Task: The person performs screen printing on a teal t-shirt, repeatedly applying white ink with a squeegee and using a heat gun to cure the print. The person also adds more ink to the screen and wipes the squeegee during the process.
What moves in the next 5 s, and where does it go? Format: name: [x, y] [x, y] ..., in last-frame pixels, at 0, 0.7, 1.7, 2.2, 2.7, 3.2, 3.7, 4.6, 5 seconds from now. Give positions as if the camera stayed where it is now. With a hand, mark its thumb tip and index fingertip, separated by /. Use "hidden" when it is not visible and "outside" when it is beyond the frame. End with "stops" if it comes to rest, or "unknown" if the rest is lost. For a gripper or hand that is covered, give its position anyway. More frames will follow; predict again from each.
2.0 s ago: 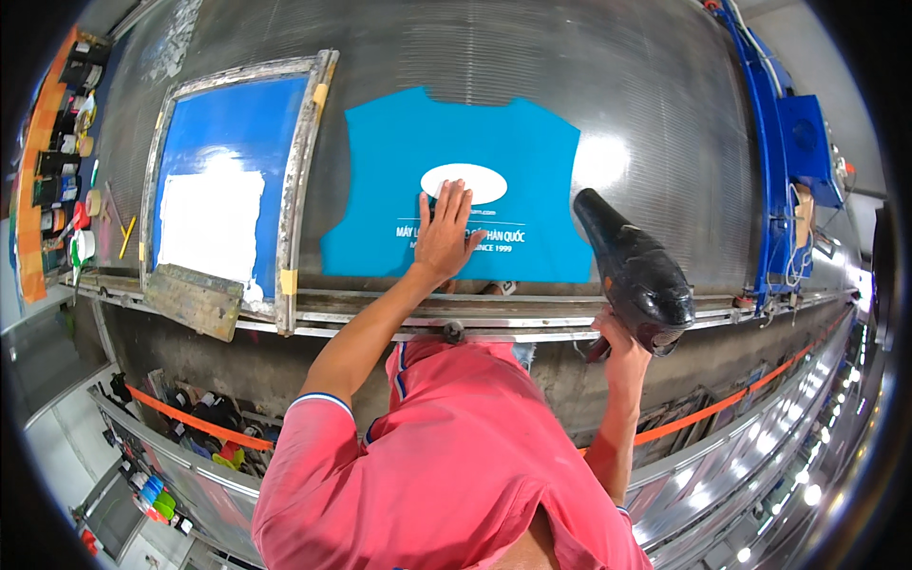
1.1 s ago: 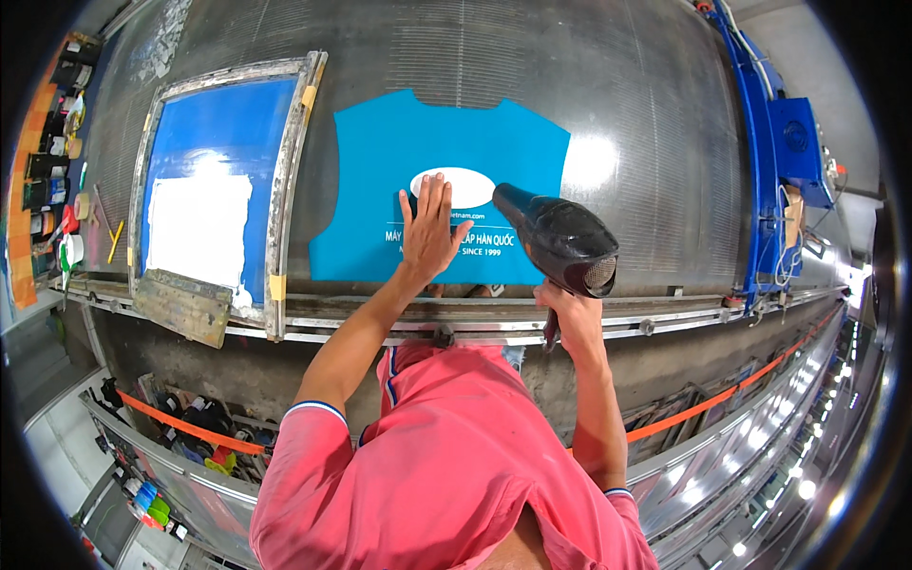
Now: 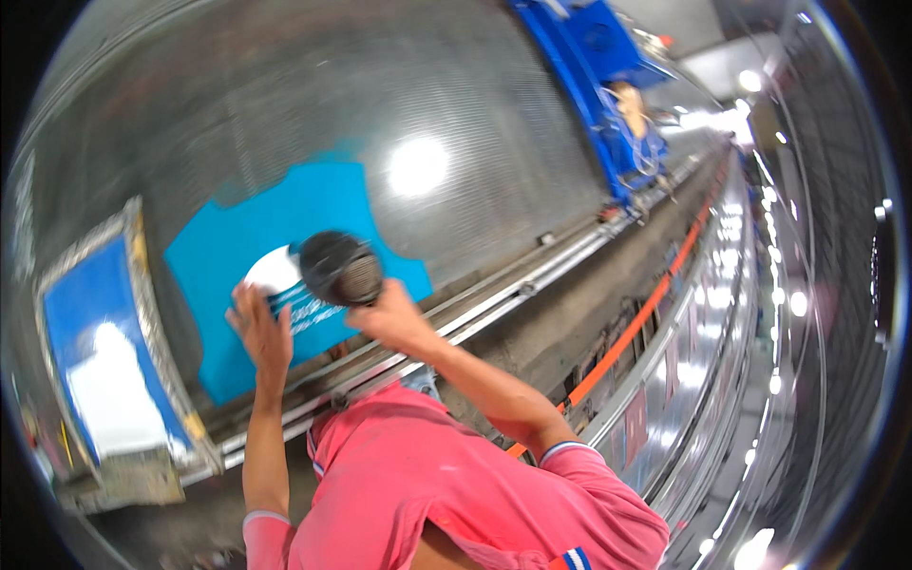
black hair dryer (heat gun): [341, 269] [347, 298] [301, 274] [278, 330] [417, 298] [439, 307] [428, 282] [430, 316] [444, 297]
left hand: [286, 305]/[254, 283] [251, 294]/[223, 277] [288, 338]/[256, 314] unknown
right hand: [353, 314]/[352, 308] [371, 341]/[369, 329] [322, 321]/[321, 306] [313, 366]/[309, 353] [424, 347]/[424, 331] [437, 356]/[435, 348] [423, 332]/[425, 327] [430, 363]/[424, 333] [445, 338]/[439, 323]

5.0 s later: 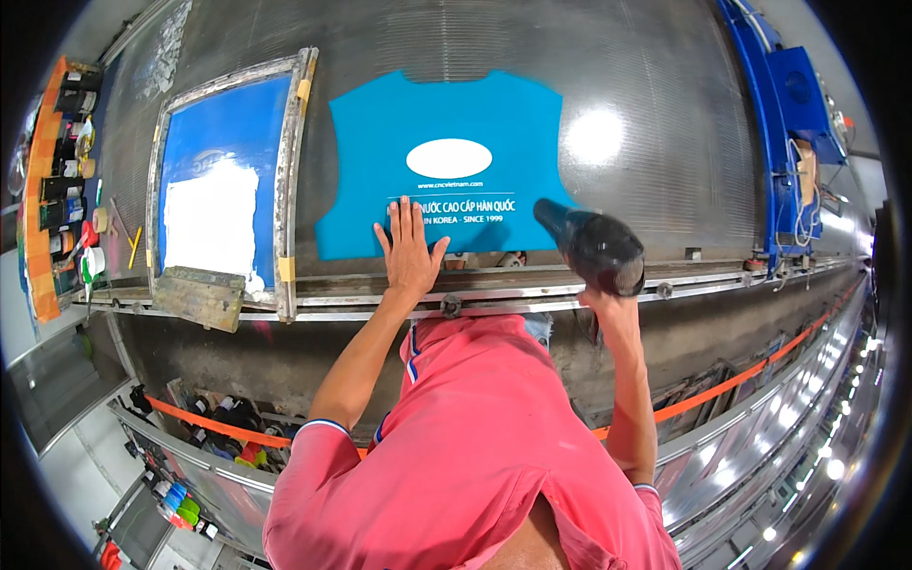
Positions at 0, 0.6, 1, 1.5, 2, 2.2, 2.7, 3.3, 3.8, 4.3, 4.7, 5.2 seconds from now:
black hair dryer (heat gun): [600, 252] [564, 186] [577, 178] [726, 202] [729, 222] stops
blue printing screen with metal frame: [225, 188] [225, 188] [225, 188] [225, 188] [225, 188] [225, 188] [218, 193] [425, 125] [456, 146] [450, 148] [448, 157] [445, 131]
wooden squeegee: [198, 298] [198, 298] [198, 298] [198, 298] [198, 298] [201, 288] [210, 277] [427, 250] [457, 245] [457, 247] [456, 259] [440, 184]
left hand: [446, 239]/[412, 206] [437, 241]/[406, 215] [403, 277]/[374, 278] [394, 344]/[374, 348] [236, 327]/[211, 315] [218, 308]/[204, 282] [226, 292]/[220, 270] [444, 262]/[436, 244] [439, 244]/[441, 245] [447, 244]/[447, 248] [447, 259]/[452, 254] [427, 191]/[436, 184]
right hand: [584, 291]/[584, 276] [564, 227]/[557, 209] [584, 215]/[579, 211] [725, 220]/[735, 215] [687, 185]/[691, 179] [445, 159]/[445, 153] [294, 179]/[319, 144] [579, 118]/[596, 112] [580, 151]/[597, 140] [580, 153]/[593, 146] [572, 153]/[592, 145] [528, 177]/[525, 166]

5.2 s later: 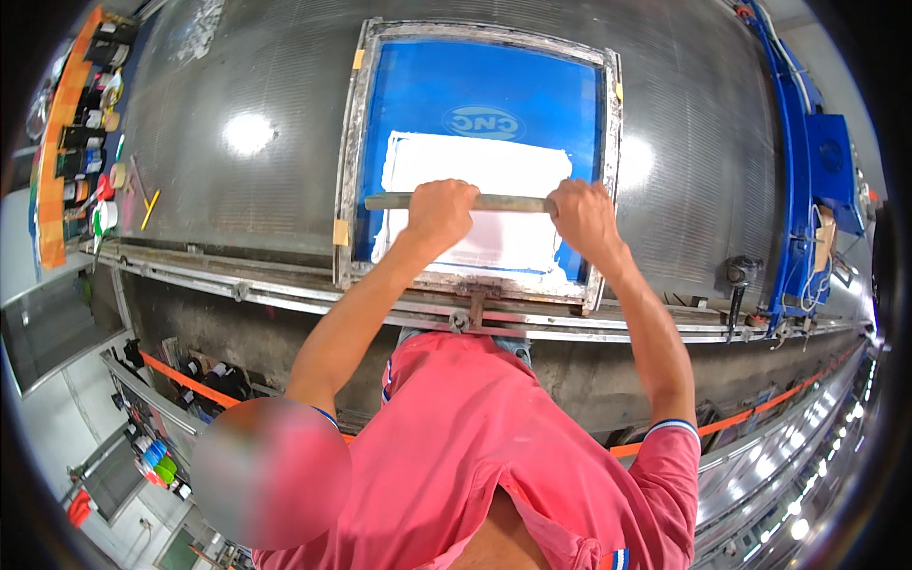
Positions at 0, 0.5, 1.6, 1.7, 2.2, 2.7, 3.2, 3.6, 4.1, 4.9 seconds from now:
wooden squeegee: [467, 202] [482, 169] [479, 209] [483, 167] [482, 144] [483, 156] [484, 169] [474, 271] [482, 188] [476, 237]
left hand: [454, 205]/[463, 200] [411, 172]/[426, 158] [407, 193]/[427, 180] [406, 162]/[423, 150] [398, 153]/[418, 140] [402, 163]/[421, 152] [412, 166]/[420, 159] [401, 258]/[420, 241] [407, 189]/[423, 176] [444, 235]/[446, 237]
right hand: [553, 208]/[552, 196] [559, 179]/[551, 174] [554, 209]/[541, 203] [559, 179]/[545, 174] [557, 161]/[542, 149] [559, 168]/[541, 161] [562, 179]/[552, 174] [546, 277]/[531, 261] [559, 200]/[543, 188] [598, 193]/[620, 187]

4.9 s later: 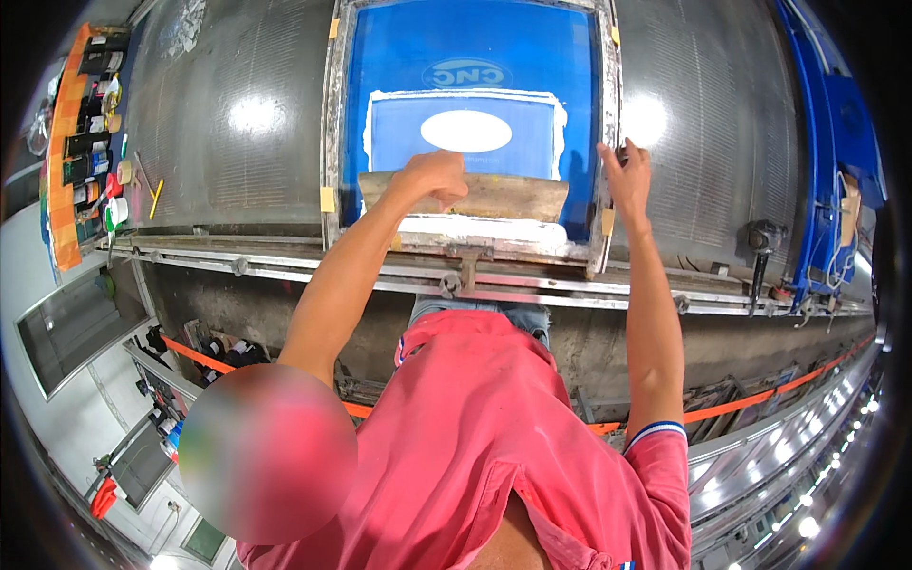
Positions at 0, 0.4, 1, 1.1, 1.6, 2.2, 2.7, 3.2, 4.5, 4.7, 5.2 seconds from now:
blue printing screen with metal frame: [470, 121] [469, 109] [467, 117] [464, 119] [337, 124] [264, 131] [257, 135] [241, 154] [238, 155] [234, 160] [262, 149]
wooden squeegee: [465, 195] [445, 165] [452, 195] [451, 239] [355, 241] [231, 233] [208, 241] [190, 248] [191, 245] [193, 251] [234, 243]
left hand: [435, 196]/[438, 198] [409, 160]/[426, 151] [439, 206]/[453, 177] [439, 248]/[451, 218] [335, 257]/[341, 229] [205, 237]/[216, 227] [188, 239]/[202, 231] [198, 256]/[195, 243] [199, 255]/[195, 239] [203, 261]/[198, 244] [219, 254]/[225, 236]
right hand: [601, 145]/[626, 138] [603, 158]/[625, 150] [611, 149]/[637, 139] [613, 147]/[639, 137] [522, 137]/[540, 124] [309, 169]/[329, 159] [299, 185]/[325, 163] [288, 198]/[311, 175] [289, 198]/[313, 172] [293, 203]/[313, 184] [329, 184]/[352, 162]

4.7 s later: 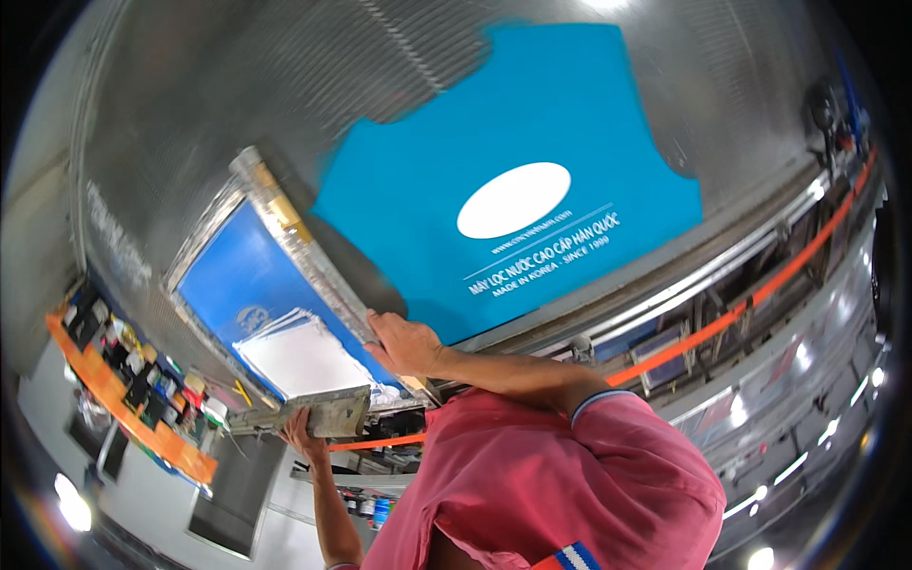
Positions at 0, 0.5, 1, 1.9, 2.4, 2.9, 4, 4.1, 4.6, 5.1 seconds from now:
blue printing screen with metal frame: [278, 311] [292, 306] [294, 307] [296, 315] [291, 309] [285, 299] [498, 175] [494, 183] [501, 169] [498, 193]
wooden squeegee: [311, 416] [338, 383] [336, 374] [333, 375] [333, 378] [331, 367] [553, 283] [544, 284] [560, 284] [539, 281]
left hand: [326, 417]/[310, 406] [333, 398]/[326, 383] [324, 384]/[322, 377] [323, 381]/[321, 374] [317, 387]/[317, 383] [311, 382]/[313, 374] [525, 298]/[526, 290] [526, 298]/[527, 291] [544, 289]/[548, 287] [528, 294]/[532, 281]
right hand: [373, 348]/[376, 316] [391, 306]/[395, 268] [391, 289]/[397, 252] [391, 276]/[401, 233] [386, 286]/[390, 254] [367, 299]/[374, 250] [661, 111]/[677, 84] [655, 108]/[669, 77] [660, 90]/[674, 58] [652, 145]/[666, 98]

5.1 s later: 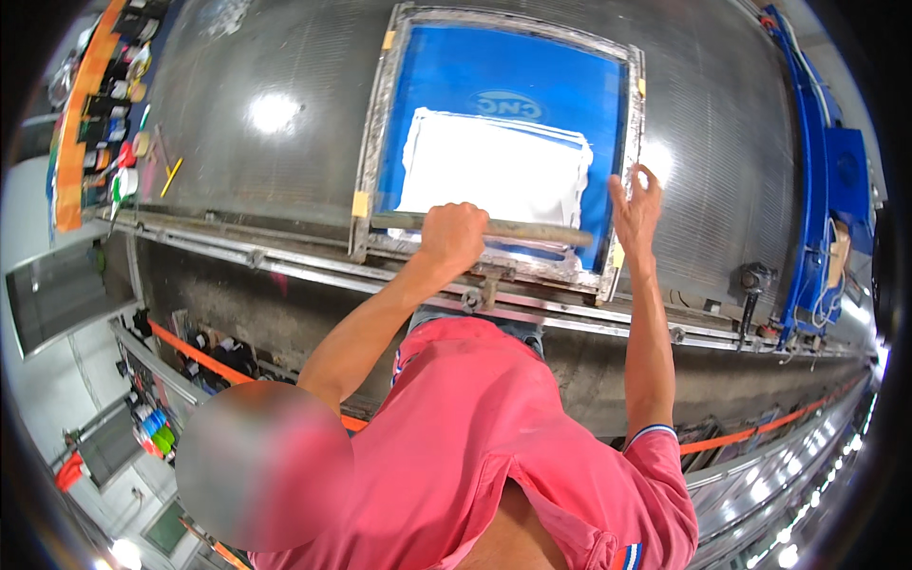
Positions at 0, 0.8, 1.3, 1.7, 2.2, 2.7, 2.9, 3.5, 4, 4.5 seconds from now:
wooden squeegee: [482, 228] [486, 253] [501, 171] [481, 273] [492, 221] [503, 166] [490, 260] [487, 259] [493, 227] [480, 238]
left hand: [469, 230]/[475, 228] [412, 242]/[428, 225] [426, 163]/[440, 150] [404, 253]/[418, 236] [416, 209]/[433, 192] [420, 159]/[437, 145] [409, 242]/[429, 223] [405, 241]/[429, 222] [411, 216]/[432, 199] [459, 241]/[464, 232]
right hand: [605, 188]/[628, 174] [570, 267]/[559, 256] [585, 187]/[576, 177] [564, 283]/[555, 270] [571, 238]/[558, 222] [580, 184]/[571, 174] [570, 278]/[556, 261] [567, 278]/[554, 258] [571, 241]/[559, 228] [604, 209]/[625, 190]

